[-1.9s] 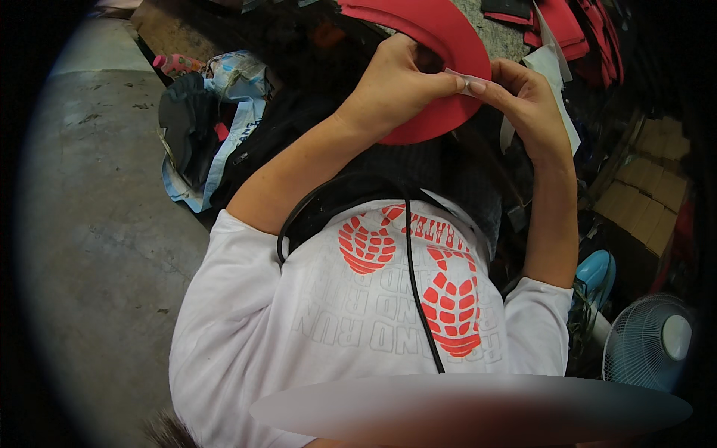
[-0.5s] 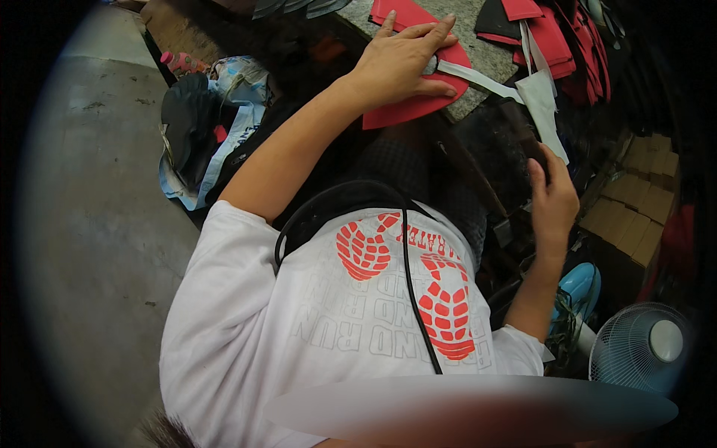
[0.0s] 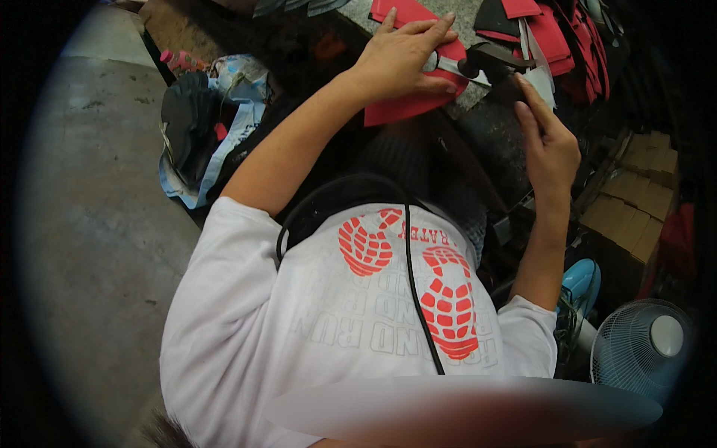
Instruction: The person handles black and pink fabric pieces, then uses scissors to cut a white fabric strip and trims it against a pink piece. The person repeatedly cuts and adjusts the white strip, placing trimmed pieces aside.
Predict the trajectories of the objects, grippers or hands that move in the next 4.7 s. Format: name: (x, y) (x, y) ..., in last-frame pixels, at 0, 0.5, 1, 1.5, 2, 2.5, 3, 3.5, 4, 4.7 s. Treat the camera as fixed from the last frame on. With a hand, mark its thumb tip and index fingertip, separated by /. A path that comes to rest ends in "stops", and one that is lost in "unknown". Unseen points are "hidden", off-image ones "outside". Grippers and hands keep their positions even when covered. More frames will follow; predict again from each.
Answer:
curved pink fabric piece with black backing: (445, 74) (444, 71) (450, 71) (451, 56) (448, 55) (435, 47) (435, 43) (438, 44) (439, 35) (461, 48)
hammer: (502, 74) (506, 54) (533, 52) (505, 82) (504, 105) (500, 155) stops
blue-handled scissors: hidden hidden hidden hidden hidden hidden (555, 141) (555, 141) (542, 155) (512, 139)
narrow white fabric strip: (476, 75) (475, 73) (479, 75) (457, 68) (472, 73) (477, 81) (485, 84) (481, 68) (478, 59) (494, 68)
wide white fabric scrap: (541, 81) (541, 81) (541, 81) (541, 81) (541, 81) (542, 110) (575, 82) (554, 107) stops
right hand: (521, 103)/(529, 78) (529, 97)/(536, 70) (525, 88)/(535, 58) (515, 111)/(523, 91) (513, 139)/(521, 113) (549, 154)/(563, 137) (583, 124)/(587, 110) (552, 172)/(569, 159) (546, 206)/(534, 179) (533, 160)/(485, 170)

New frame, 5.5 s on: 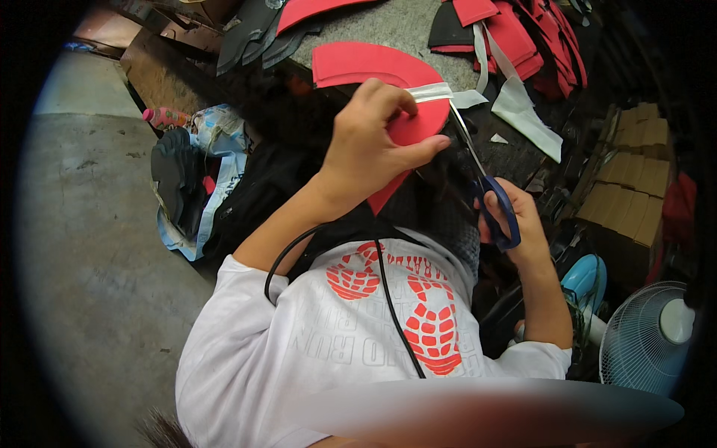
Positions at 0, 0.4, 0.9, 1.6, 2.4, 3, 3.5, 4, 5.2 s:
curved pink fabric piece with black backing: (414, 76) outside outside (306, 11) stops
curved pink fabric piece with black backing: hidden hidden hidden outside (388, 78) (389, 83) (389, 93) stops
hammer: (474, 171) (474, 171) (474, 171) (474, 171) (474, 171) (474, 171) (474, 171) (474, 171) (483, 45)
blue-handled scissors: (482, 176) (505, 137) stops
narrow white fabric strip: (468, 99) (468, 99) (468, 99) (468, 99) (435, 80) (445, 42) (397, 75) (408, 72) (416, 70)
left hand: (436, 143)/(409, 109) (393, 16)/outside (385, 9)/outside outside (397, 88)/(375, 78) (399, 90)/(392, 49) (399, 101)/(379, 51) (395, 102)/(383, 85) (402, 104)/(367, 30)
right hand: (483, 189)/(474, 201) (511, 156)/(526, 139) (527, 119)/(536, 109) outside (452, 85)/(454, 70) (458, 45)/(457, 42) (395, 66)/(408, 69) (416, 62)/(423, 58) (497, 62)/(495, 41)

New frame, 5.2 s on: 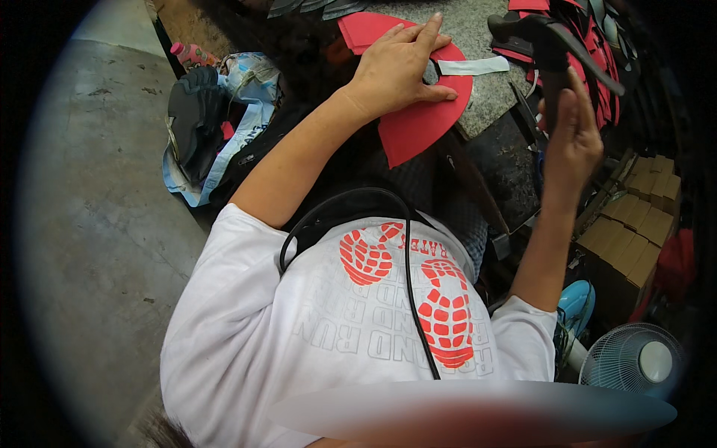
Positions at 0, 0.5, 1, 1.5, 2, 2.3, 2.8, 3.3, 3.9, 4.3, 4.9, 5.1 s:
curved pink fabric piece with black backing: (448, 81) (444, 89) (454, 82) (448, 54) (467, 47) (485, 63) (489, 67) (424, 6) (432, 66) outside outside outside
hammer: (553, 65) (474, 73) (518, 119) (511, 171) stops
blue-handled scissors: (527, 118) (531, 126) (534, 133) (537, 140) (541, 154) (530, 149) (528, 152) (537, 139) (537, 131) (529, 132) (529, 137) (528, 127)
narrow white fabric strip: (475, 67) (499, 64) (474, 67) (482, 71) (486, 47) (509, 78) (515, 81) (522, 76) stops
left hand: (453, 95)/(438, 16) (453, 97)/(425, 10) (450, 92)/(445, 47) (444, 128)/(452, 75) (481, 114)/(475, 65) (481, 144)/(495, 97) (480, 142)/(496, 99) outside/(411, 15) (385, 41)/(428, 71) outside (484, 29)/(482, 6) (525, 46)/(521, 29)
right hand: (560, 84)/(560, 64) (487, 83)/(491, 62) (527, 146)/(535, 125) (547, 180)/(559, 162) (542, 186)/(528, 179) (540, 163)/(515, 173) (540, 163)/(516, 177) (536, 156)/(545, 155) (546, 162)/(559, 149) (540, 166)/(553, 151) (545, 167)/(554, 156) (552, 126)/(555, 110)

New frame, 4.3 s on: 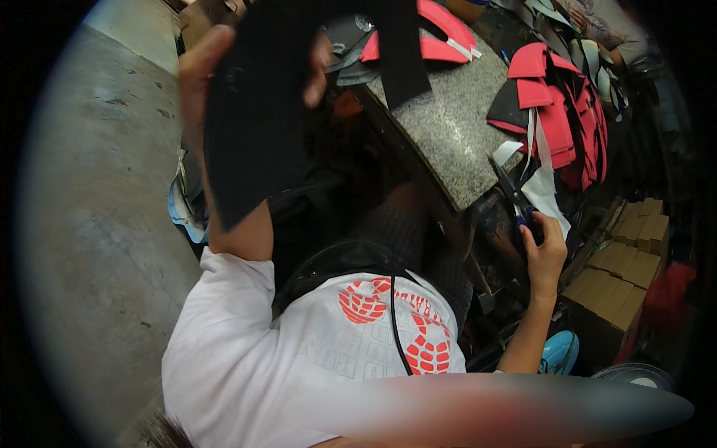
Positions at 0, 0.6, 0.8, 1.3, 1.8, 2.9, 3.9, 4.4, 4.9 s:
curved pink fabric piece with black backing: (291, 45) (424, 46) (443, 50) (443, 50) (443, 50) hidden hidden hidden hidden
curved pink fabric piece with black backing: hidden hidden hidden (537, 59) hidden (461, 159) (460, 165) stops
narrow white fabric strip: (506, 151) (506, 151) (506, 151) (553, 143) (565, 147) (516, 179) (481, 153) (476, 148) (473, 150)
left hand: (215, 34)/(308, 11) (482, 100)/(482, 78) (518, 115)/(516, 97) (547, 60)/(526, 54) outside (466, 156)/(474, 138) (461, 164)/(461, 140) (463, 162)/(467, 121) (463, 162)/(469, 129)
right hand: (524, 228)/(537, 214) (528, 230)/(538, 219) (536, 192)/(540, 177) (542, 144)/(542, 136) (555, 145)/(550, 139) (522, 177)/(518, 170) (485, 136)/(491, 126) (485, 142)/(481, 139) (477, 143)/(475, 147)

